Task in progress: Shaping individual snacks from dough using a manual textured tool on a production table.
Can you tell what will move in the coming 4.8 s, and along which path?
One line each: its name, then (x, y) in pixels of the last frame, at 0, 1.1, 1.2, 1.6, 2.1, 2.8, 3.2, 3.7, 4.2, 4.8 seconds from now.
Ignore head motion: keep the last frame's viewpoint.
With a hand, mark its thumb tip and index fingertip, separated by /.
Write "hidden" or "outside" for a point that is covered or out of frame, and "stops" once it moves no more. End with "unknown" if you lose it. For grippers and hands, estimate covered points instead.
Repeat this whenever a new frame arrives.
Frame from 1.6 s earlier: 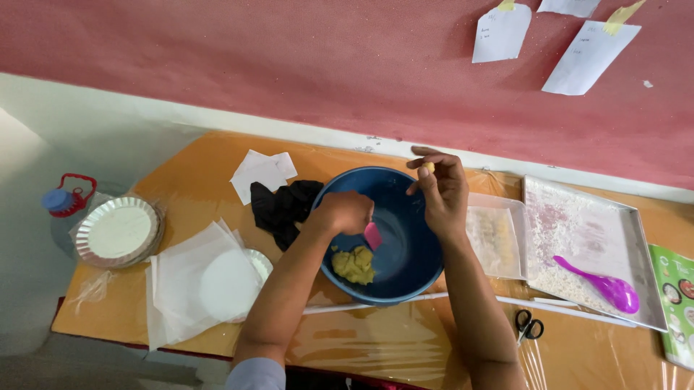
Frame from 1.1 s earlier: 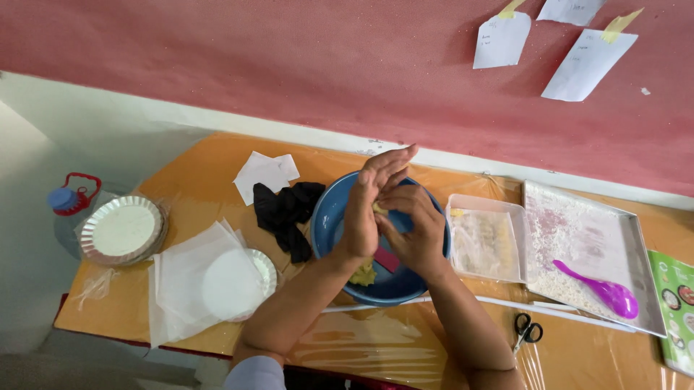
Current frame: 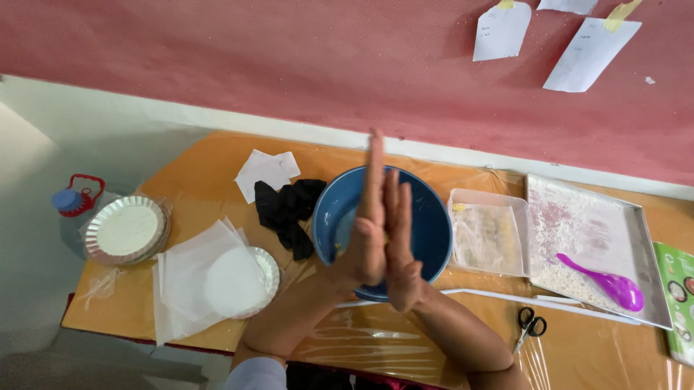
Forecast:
pink ridged plastic paddle: (385, 250) (385, 250) (385, 250) (367, 238) (372, 239) (377, 235) (408, 191) (324, 121) (395, 159) (413, 189)
left hand: (352, 228)/(372, 139) (393, 221)/(408, 206) (372, 225)/(378, 230) (355, 226)/(353, 239) (353, 241)/(356, 242) (350, 239)/(355, 236) (382, 203)/(387, 204) (350, 151)/(344, 138) (382, 164)/(382, 189) (403, 188)/(412, 216)
right hand: (423, 267)/(405, 182) (429, 179)/(430, 170) (407, 213)/(402, 202) (384, 255)/(375, 245) (386, 265)/(378, 258) (380, 267)/(380, 261) (381, 276)/(379, 269) (386, 280)/(383, 273) (410, 220)/(403, 208) (409, 206)/(408, 204)

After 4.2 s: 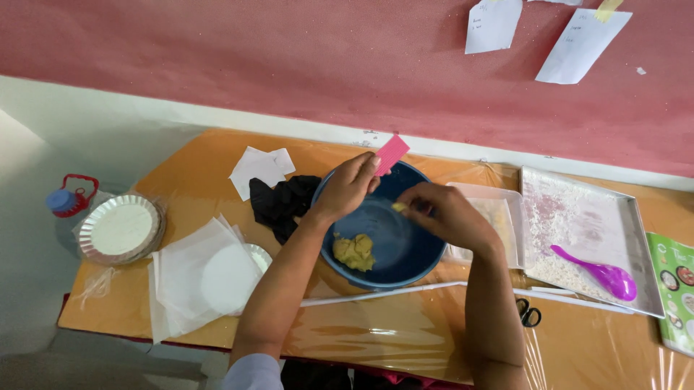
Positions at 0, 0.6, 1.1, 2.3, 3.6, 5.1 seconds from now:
pink ridged plastic paddle: (390, 153) (410, 182) (412, 182) (427, 177) (436, 183) (436, 182)
small piece of yellow dough: (399, 207) (405, 198) (410, 189) (424, 183) (440, 185) (434, 186)
left hand: (378, 159)/(379, 183) (399, 181)/(408, 210) (405, 188)/(404, 210) (404, 208)/(415, 190) (407, 203)/(416, 195) (408, 202)/(415, 196)
right hand: (406, 213)/(400, 202) (406, 200)/(404, 197) (427, 191)/(440, 177) (430, 173)/(421, 188) (431, 179)/(413, 193) (419, 188)/(416, 198)

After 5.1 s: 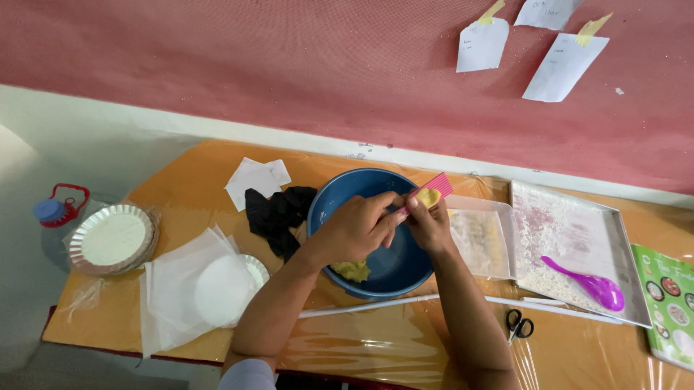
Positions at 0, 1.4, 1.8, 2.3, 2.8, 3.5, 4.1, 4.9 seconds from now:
pink ridged plastic paddle: (430, 193) (436, 199) (437, 201) (437, 200) (410, 211) (413, 212) (432, 199) (426, 200)
small piece of yellow dough: (428, 197) (430, 202) (432, 204) (433, 203) (405, 212) (408, 214) (428, 203) (422, 203)
left hand: (403, 212)/(409, 206) (403, 214)/(410, 212) (401, 211)/(408, 211) (400, 212)/(405, 212) (370, 203)/(376, 214) (372, 203)/(375, 222) (393, 211)/(395, 213) (388, 206)/(390, 210)
right hand: (413, 199)/(410, 210) (437, 201)/(424, 203) (430, 194)/(421, 207) (437, 192)/(426, 207) (404, 231)/(415, 194) (409, 243)/(427, 186) (427, 195)/(422, 187) (428, 196)/(417, 185)

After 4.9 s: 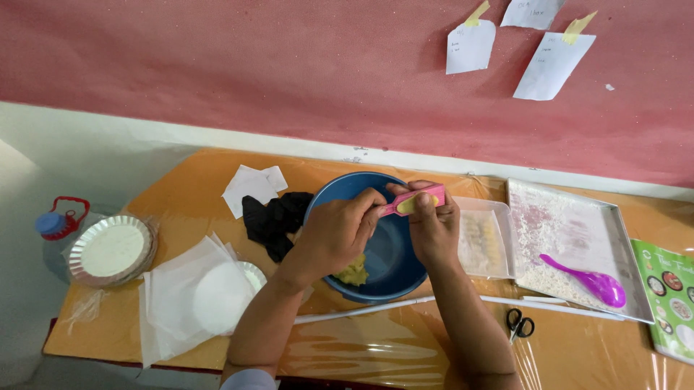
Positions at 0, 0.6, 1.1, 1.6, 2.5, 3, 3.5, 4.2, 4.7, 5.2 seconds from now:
small piece of yellow dough: (415, 204) (412, 197) (412, 199) (413, 200) (425, 200) (424, 201) (425, 200) (429, 207) stops
left hand: (380, 208)/(383, 212) (374, 200)/(379, 209) (373, 198)/(377, 210) (375, 200)/(377, 212) (383, 207)/(386, 214) (385, 207)/(388, 215) (386, 209)/(391, 214) stops
right hand: (421, 196)/(411, 186) (424, 200)/(416, 172) (428, 191)/(408, 181) (438, 187)/(409, 184) (449, 196)/(424, 216) (447, 194)/(425, 220) (433, 194)/(425, 215) (433, 196)/(419, 218) (439, 201)/(417, 217) (427, 198)/(413, 211)

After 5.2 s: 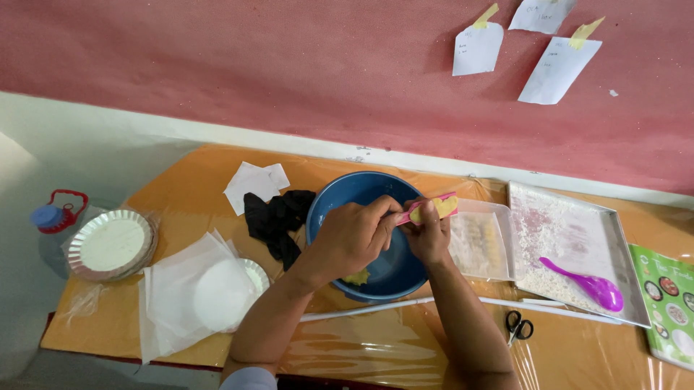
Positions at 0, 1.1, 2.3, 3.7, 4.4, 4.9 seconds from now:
pink ridged plastic paddle: (433, 209) (434, 207) (434, 181) (381, 189) stops
small piece of yellow dough: (435, 209) (436, 207) (434, 182) (383, 191) stops
left hand: (398, 213)/(400, 216) (399, 213)/(401, 212) (402, 204)/(400, 205) (382, 195)/(382, 181) (387, 193)/(382, 183) (390, 190)/(384, 173)
right hand: (431, 200)/(416, 213) (415, 205)/(410, 224) (417, 197)/(404, 194) (384, 204)/(379, 207) stops

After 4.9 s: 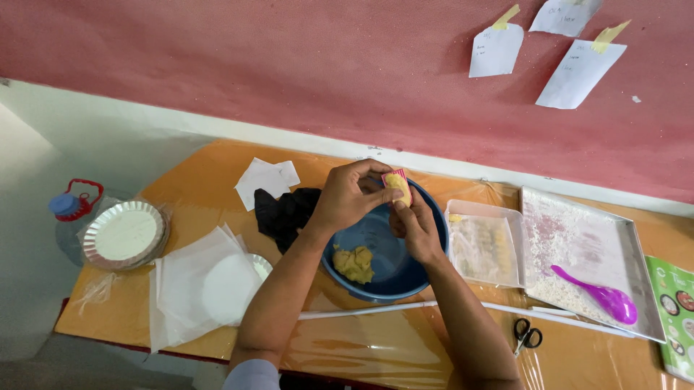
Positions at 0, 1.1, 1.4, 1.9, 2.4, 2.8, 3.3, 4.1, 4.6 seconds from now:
pink ridged plastic paddle: (397, 187) (399, 187) (395, 189) (379, 172) (377, 174) (378, 175) (375, 180) (379, 174) (381, 171)
small piece of yellow dough: (398, 188) (399, 189) (395, 191) (378, 173) (375, 175) (376, 176) (374, 180) (378, 173) (379, 171)
left hand: (402, 190)/(396, 173) (397, 181)/(397, 174) (392, 178)/(392, 177) (371, 158)/(372, 157) (378, 167)/(375, 155) (383, 175)/(377, 156) (377, 165)/(371, 168) (380, 162)/(375, 160) (380, 167)/(378, 154)
right hand: (398, 202)/(392, 208) (399, 202)/(393, 207) (396, 204)/(389, 209) (397, 199)/(384, 202) (393, 202)/(378, 203) (393, 202)/(379, 204) (392, 204)/(377, 207) (402, 199)/(386, 202) (399, 197)/(385, 201)

